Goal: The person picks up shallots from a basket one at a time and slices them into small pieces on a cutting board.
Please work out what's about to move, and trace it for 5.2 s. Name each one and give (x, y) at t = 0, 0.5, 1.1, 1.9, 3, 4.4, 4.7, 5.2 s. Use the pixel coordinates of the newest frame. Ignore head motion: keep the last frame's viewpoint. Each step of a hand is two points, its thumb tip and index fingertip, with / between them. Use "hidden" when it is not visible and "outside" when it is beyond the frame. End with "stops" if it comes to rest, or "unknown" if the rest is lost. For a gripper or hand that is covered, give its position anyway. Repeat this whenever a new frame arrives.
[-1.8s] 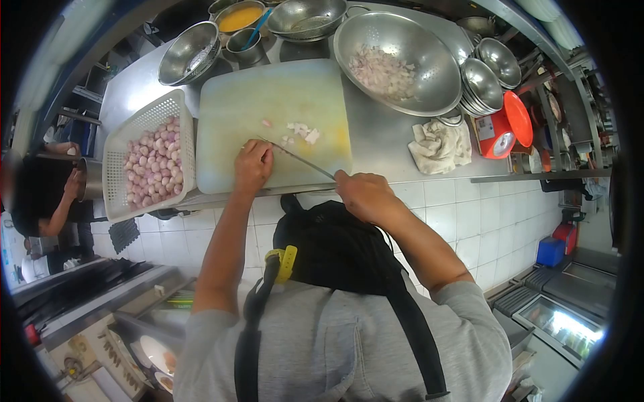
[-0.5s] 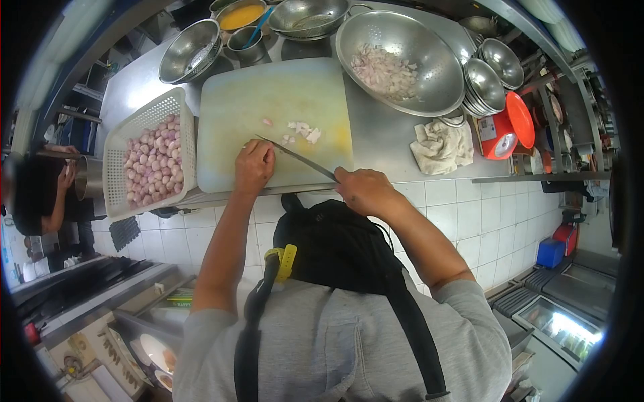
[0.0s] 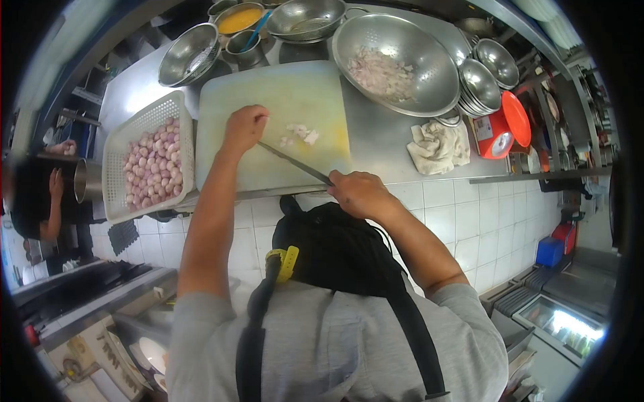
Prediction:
kitchen knife: (302, 166) (311, 155) (311, 160) (305, 161) (306, 157) (308, 162) (309, 163) (304, 160)
pink shallot half: (264, 120) (268, 147) (276, 147) (275, 147) (276, 149) (273, 146) (272, 147) hidden
left hand: (263, 120)/(265, 113) (265, 149)/(265, 144) (271, 146)/(274, 142) (270, 147)/(272, 144) stops

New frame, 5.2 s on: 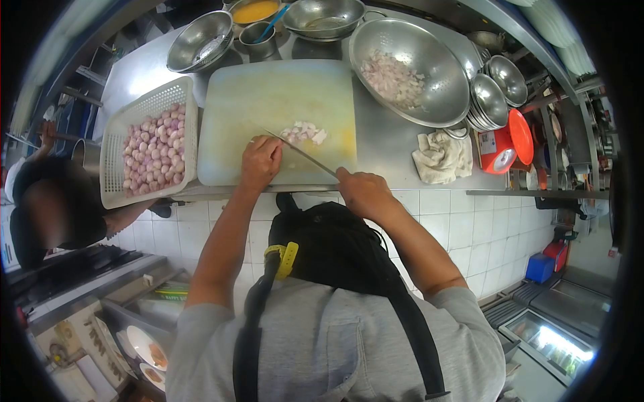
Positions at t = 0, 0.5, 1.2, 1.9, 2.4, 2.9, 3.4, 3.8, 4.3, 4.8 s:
kitchen knife: (311, 159) (317, 161) (298, 164) (305, 140) (313, 139) (306, 141) (303, 148) (302, 156) (298, 155) (317, 152)
peeled shallot: hidden hidden hidden hidden (156, 142) (275, 141) (269, 139) (270, 138) (269, 141) (284, 136)
pile of chopped shallot: (306, 134) (306, 134) (306, 134) (310, 121) stops
left hand: (278, 145)/(279, 144) (278, 145)/(280, 144) (190, 138)/(186, 131) (181, 160)/(177, 141) (163, 139)/(160, 133) (277, 147)/(273, 133) (264, 143)/(263, 134) (264, 142)/(262, 136) (264, 141)/(263, 136) (279, 138)/(277, 133)
right hand: (346, 189)/(347, 182) (352, 192)/(358, 187) (334, 194)/(340, 187) (335, 165)/(341, 163) (338, 171)/(345, 167) (332, 174)/(338, 171) (334, 181)/(340, 176) (332, 186)/(339, 181) (338, 189)/(337, 179) (344, 184)/(349, 176)

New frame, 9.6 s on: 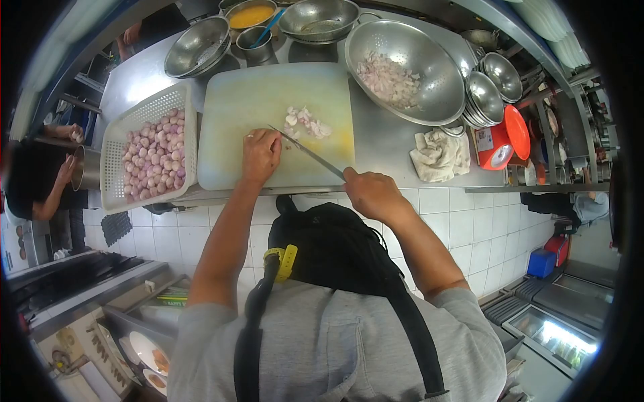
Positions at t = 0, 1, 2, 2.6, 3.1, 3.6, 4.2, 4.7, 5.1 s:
pale shallot half: (291, 120) (279, 107) (281, 135) stops
left hand: (278, 139)/(279, 136) (279, 113)/(277, 106) (274, 138)/(277, 133) stops
right hand: (350, 188)/(354, 183) (330, 186)/(336, 181) (338, 177)/(345, 174) (345, 183)/(352, 179) (348, 188)/(351, 181) (345, 188)/(350, 182) (343, 188)/(349, 182) (337, 180)/(342, 174) (340, 178)/(345, 173)

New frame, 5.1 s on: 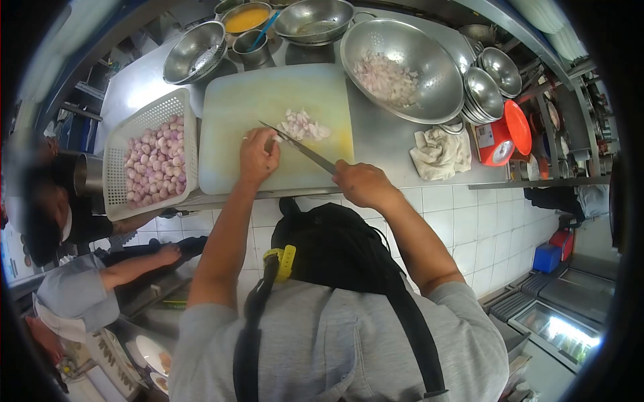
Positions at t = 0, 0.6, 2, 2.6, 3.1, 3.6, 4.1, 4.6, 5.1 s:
kitchen knife: (306, 151) (306, 146) (314, 157) (312, 157) (305, 151) (306, 155) (310, 157) (314, 161) (314, 161)
right hand: (339, 179)/(344, 175) (334, 176)/(340, 173) (341, 187)/(346, 182) (342, 189)/(343, 182) (336, 181)/(342, 176) (340, 189)/(349, 184) (344, 193)/(351, 189) stops

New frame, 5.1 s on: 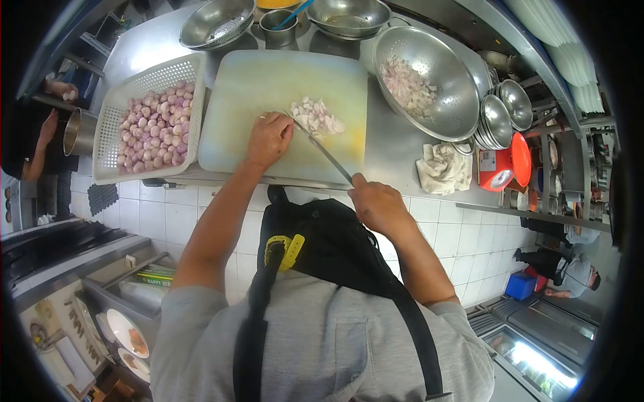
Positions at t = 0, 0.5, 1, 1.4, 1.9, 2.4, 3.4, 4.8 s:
kitchen knife: (328, 155) (325, 139) (326, 145) (329, 147) (328, 159) (326, 161) (336, 157) (322, 142)
peeled shallot: hidden (266, 126) (288, 124) (289, 129) (287, 133) (287, 134) (297, 123) (298, 124)
left hand: (290, 126)/(291, 124) (275, 125)/(275, 115) (286, 133)/(287, 119) (286, 134)/(286, 128) (282, 135)/(284, 130) (281, 138)/(284, 133) (293, 123)/(295, 121) (293, 126)/(295, 121)
right hand: (353, 193)/(361, 190) (350, 179)/(359, 176) (348, 182)/(358, 180) (352, 185)/(360, 183) (358, 196)/(366, 192) (356, 198)/(365, 195) (364, 196)/(364, 189) (345, 179)/(352, 175)

